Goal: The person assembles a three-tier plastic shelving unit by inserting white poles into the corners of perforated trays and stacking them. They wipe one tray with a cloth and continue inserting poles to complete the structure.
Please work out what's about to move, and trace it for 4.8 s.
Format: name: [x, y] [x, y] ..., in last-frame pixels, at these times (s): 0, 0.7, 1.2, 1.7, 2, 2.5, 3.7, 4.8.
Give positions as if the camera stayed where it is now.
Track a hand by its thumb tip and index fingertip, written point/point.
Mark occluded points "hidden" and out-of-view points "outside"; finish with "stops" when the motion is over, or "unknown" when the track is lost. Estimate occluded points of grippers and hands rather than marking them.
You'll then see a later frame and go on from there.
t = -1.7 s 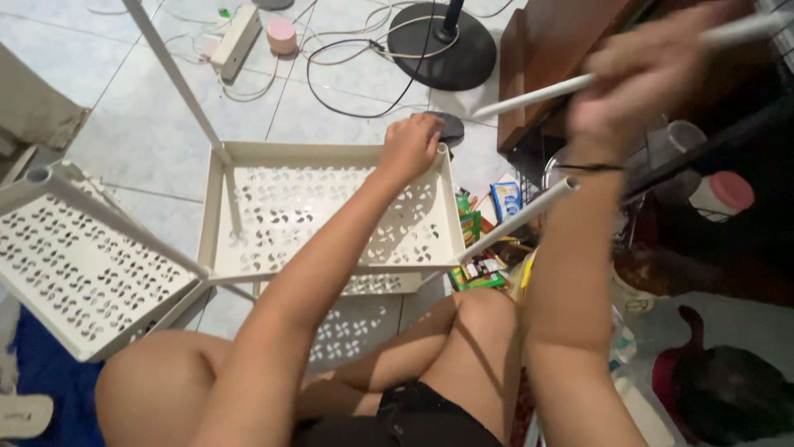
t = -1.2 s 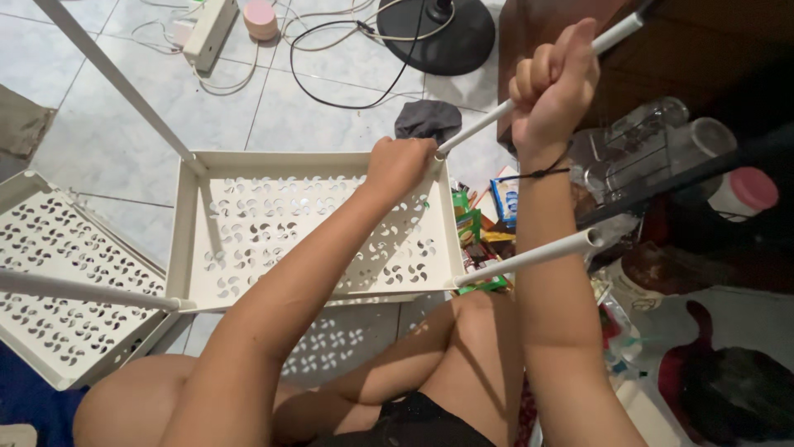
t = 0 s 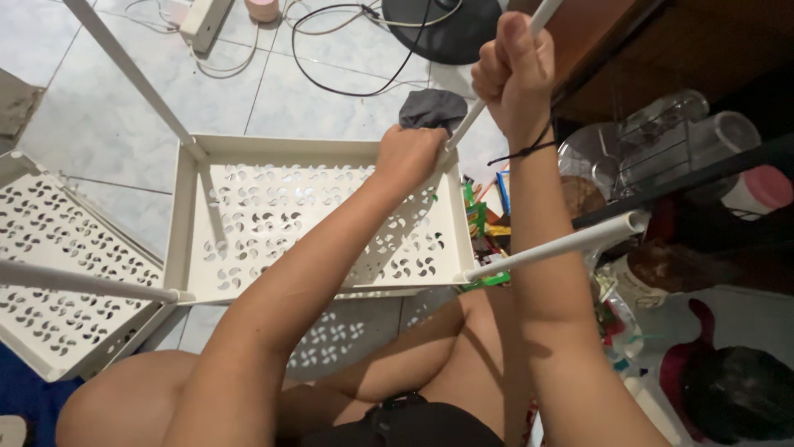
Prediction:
white pole: [511, 60] [491, 64] [493, 72] [471, 75] stops
left hand: [431, 147]/[440, 149] [429, 147]/[432, 151] [412, 176]/[416, 142] [428, 291]/[429, 268] [429, 290]/[429, 269] [427, 284]/[424, 266] [323, 281]/[316, 274] [321, 271]/[312, 269]
right hand: [518, 22]/[517, 67] [505, 19]/[506, 63] [508, 29]/[505, 69] [649, 208]/[561, 190] [603, 233]/[542, 245] [603, 237]/[543, 241] [14, 256]/[65, 275] [551, 186]/[525, 196]

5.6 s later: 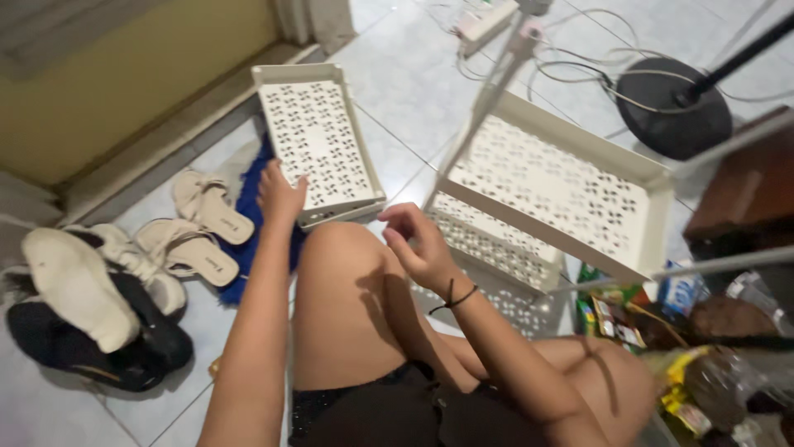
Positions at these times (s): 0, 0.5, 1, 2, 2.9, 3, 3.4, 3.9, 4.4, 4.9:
white perforated tray: [316, 140] [312, 141] [256, 145] [252, 147] [321, 166] stops
white perforated tray: [347, 216] [347, 216] [335, 149] [365, 101] [273, 93] [252, 101] [173, 48] outside outside outside
left hand: [305, 177]/[280, 159] [278, 182]/[275, 181] [208, 197]/[209, 197] [207, 200]/[209, 205] [221, 176]/[208, 156] [208, 183]/[196, 170] outside/[57, 106] outside outside [544, 32]/[560, 28]
right hand: [389, 233]/[385, 219] [394, 203]/[392, 193] [363, 211]/[361, 210] [396, 148]/[399, 146] [342, 162]/[337, 155] [320, 181]/[309, 172] [340, 159]/[299, 140] [764, 44]/outside outside outside

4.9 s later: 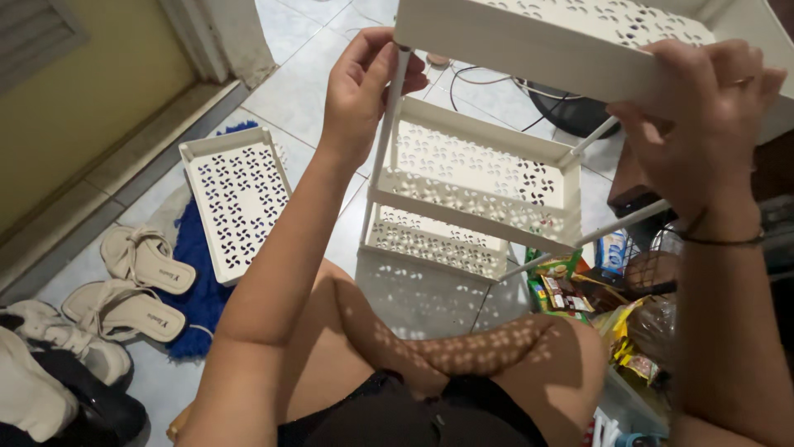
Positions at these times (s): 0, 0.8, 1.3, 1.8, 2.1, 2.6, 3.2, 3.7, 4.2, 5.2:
white perforated tray: [589, 35] [575, 44] [586, 29] [583, 36] [583, 33] [602, 31] [606, 30] [600, 37] [591, 45] [589, 62]
left hand: [389, 46]/[406, 41] [384, 54]/[409, 53] [399, 64]/[411, 57] [408, 79]/[419, 71] [405, 72]/[416, 62] [496, 81]/[469, 18] [467, 48]/[418, 19] [476, 59]/[426, 21] [462, 45]/[421, 14] [515, 131]/[536, 109]
right hand: [634, 128]/[662, 82] [619, 124]/[646, 86] [635, 128]/[658, 87] [627, 141]/[651, 89] [626, 144]/[652, 92] [617, 138]/[644, 71] outside [749, 176]/[776, 128] [747, 170]/outside [784, 154]/outside

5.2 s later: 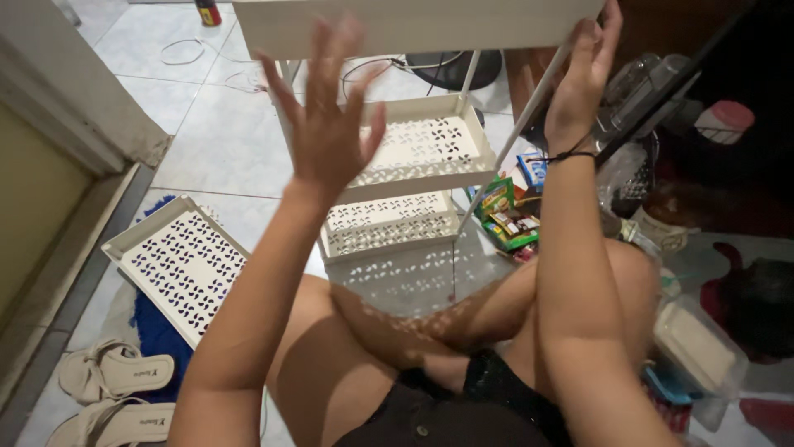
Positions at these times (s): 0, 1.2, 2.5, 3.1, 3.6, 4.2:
white perforated tray: [416, 19] [388, 42] outside outside outside outside
left hand: [377, 106]/[380, 80] [385, 172]/[384, 153] [351, 43]/[352, 53] [340, 53]/[341, 63] [354, 44]/[357, 52] outside
right hand: [591, 29]/outside [422, 86]/[425, 83] outside outside outside outside

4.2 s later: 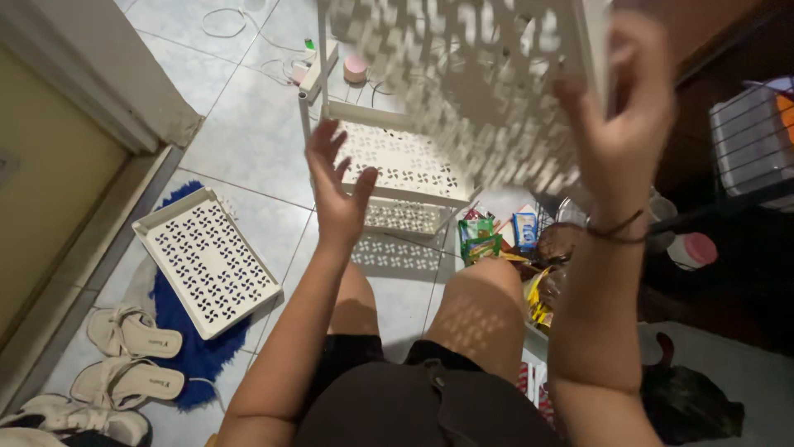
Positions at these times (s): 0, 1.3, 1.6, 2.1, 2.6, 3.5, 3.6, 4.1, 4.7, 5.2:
white perforated tray: [478, 75] [447, 259] [442, 238] [445, 247] [445, 267] [437, 289] stops
dark gray cloth: [493, 160] [493, 160] [493, 160] [513, 157] [574, 247] [468, 252] [467, 249] [472, 234] [468, 248] [462, 244]
left hand: [377, 170]/[328, 125] [422, 224]/[365, 200] [423, 216]/[364, 196] [423, 221]/[370, 199] [425, 236]/[377, 198] [424, 251]/[381, 215] [427, 254]/[382, 216] [423, 250]/[379, 214] stops
right hand: [556, 86]/[591, 52] [478, 184]/[476, 179] [471, 182]/[467, 181] [507, 165]/[506, 165] [584, 217]/[594, 215] [466, 267]/[469, 241] [468, 254]/[473, 234] [463, 243]/[478, 229] [457, 253]/[471, 236] [454, 251]/[465, 230]

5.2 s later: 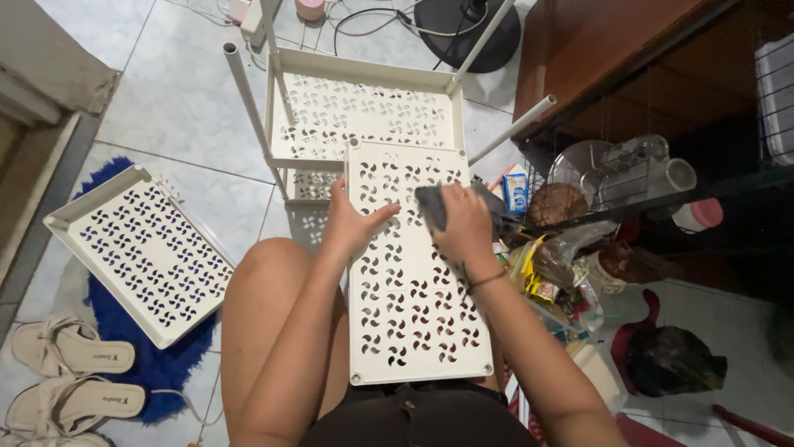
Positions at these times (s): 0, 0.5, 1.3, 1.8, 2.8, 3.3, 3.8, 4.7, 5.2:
white perforated tray: [416, 258] [421, 259] [420, 259] [419, 261] [423, 267] [405, 227] [348, 135] [506, 70] [465, 80]
dark gray cloth: [444, 206] [448, 206] [449, 212] [442, 212] [485, 221] [506, 286] [485, 276] stops
left hand: [399, 209]/[348, 178] [395, 215]/[350, 177] [397, 211]/[350, 179] [391, 209]/[349, 179] [397, 214]/[351, 181] [329, 185]/[309, 157] [234, 155]/[174, 97] [532, 169]/[571, 167] [521, 169]/[559, 157]
right hand: [435, 214]/[446, 190] [399, 213]/[399, 190] [398, 215]/[407, 194] [408, 206]/[416, 185] [438, 217]/[447, 202] [487, 224]/[502, 209] [395, 164]/[393, 159] [605, 226]/[584, 229] [552, 207]/[541, 191]

